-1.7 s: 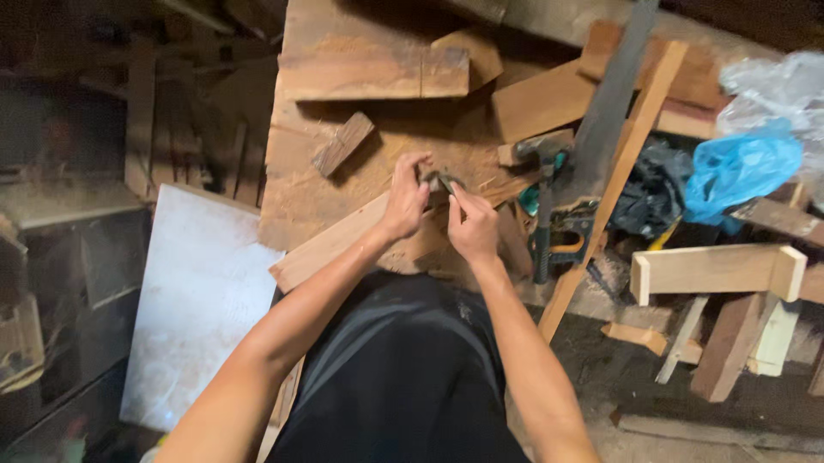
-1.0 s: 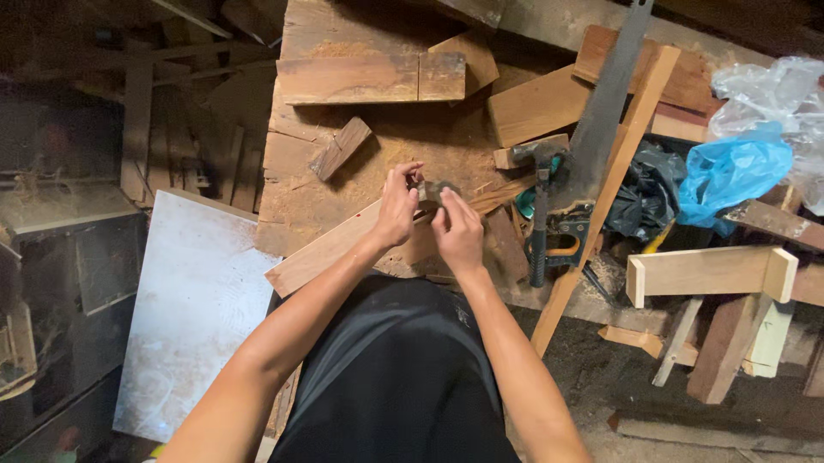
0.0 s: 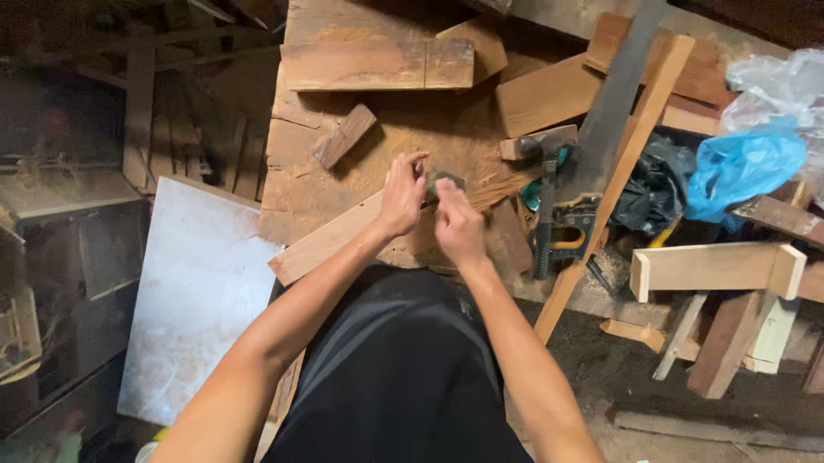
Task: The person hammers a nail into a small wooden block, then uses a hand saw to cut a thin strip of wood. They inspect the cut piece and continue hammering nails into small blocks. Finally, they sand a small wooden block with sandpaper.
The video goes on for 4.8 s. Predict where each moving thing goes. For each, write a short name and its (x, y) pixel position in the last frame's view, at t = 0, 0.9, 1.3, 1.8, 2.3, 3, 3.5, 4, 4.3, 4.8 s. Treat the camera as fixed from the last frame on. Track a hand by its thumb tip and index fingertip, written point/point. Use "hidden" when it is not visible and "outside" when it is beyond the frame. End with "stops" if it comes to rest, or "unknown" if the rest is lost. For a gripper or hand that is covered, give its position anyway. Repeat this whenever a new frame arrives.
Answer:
left hand: (420, 181)/(419, 158) (420, 182)/(421, 158) (420, 183)/(420, 159) (425, 182)/(425, 158) (421, 187)/(421, 164) (411, 187)/(421, 153) (438, 205)/(421, 159) (437, 213)/(421, 157) (423, 224)/(418, 157) (428, 229)/(422, 157)

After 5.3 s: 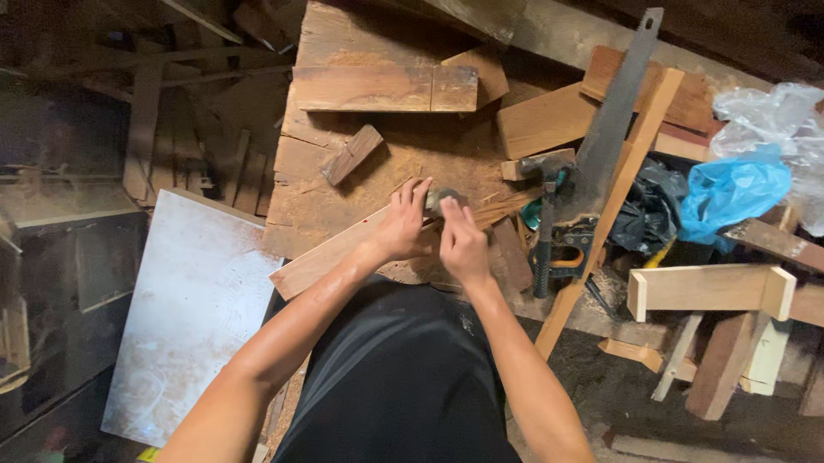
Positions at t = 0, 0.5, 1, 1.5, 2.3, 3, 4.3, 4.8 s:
small gray piece of sandpaper: (444, 201) (457, 199) (464, 198) (451, 202) (438, 198) (464, 197) (449, 203) (443, 193)

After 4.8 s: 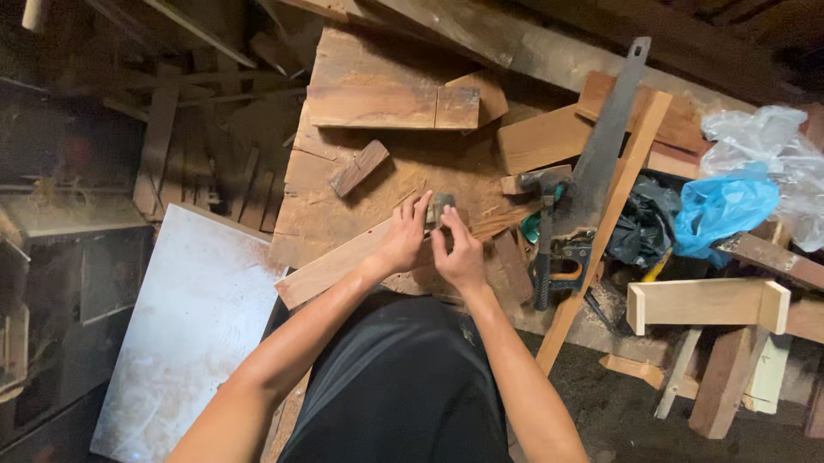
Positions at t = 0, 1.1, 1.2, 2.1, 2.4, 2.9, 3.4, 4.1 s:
small gray piece of sandpaper: (443, 206) (454, 199) (444, 202) (462, 205) (466, 209) (445, 204) (456, 204) (457, 204)
right hand: (440, 228)/(446, 213) (454, 220)/(454, 202) (451, 223)/(450, 206) stops

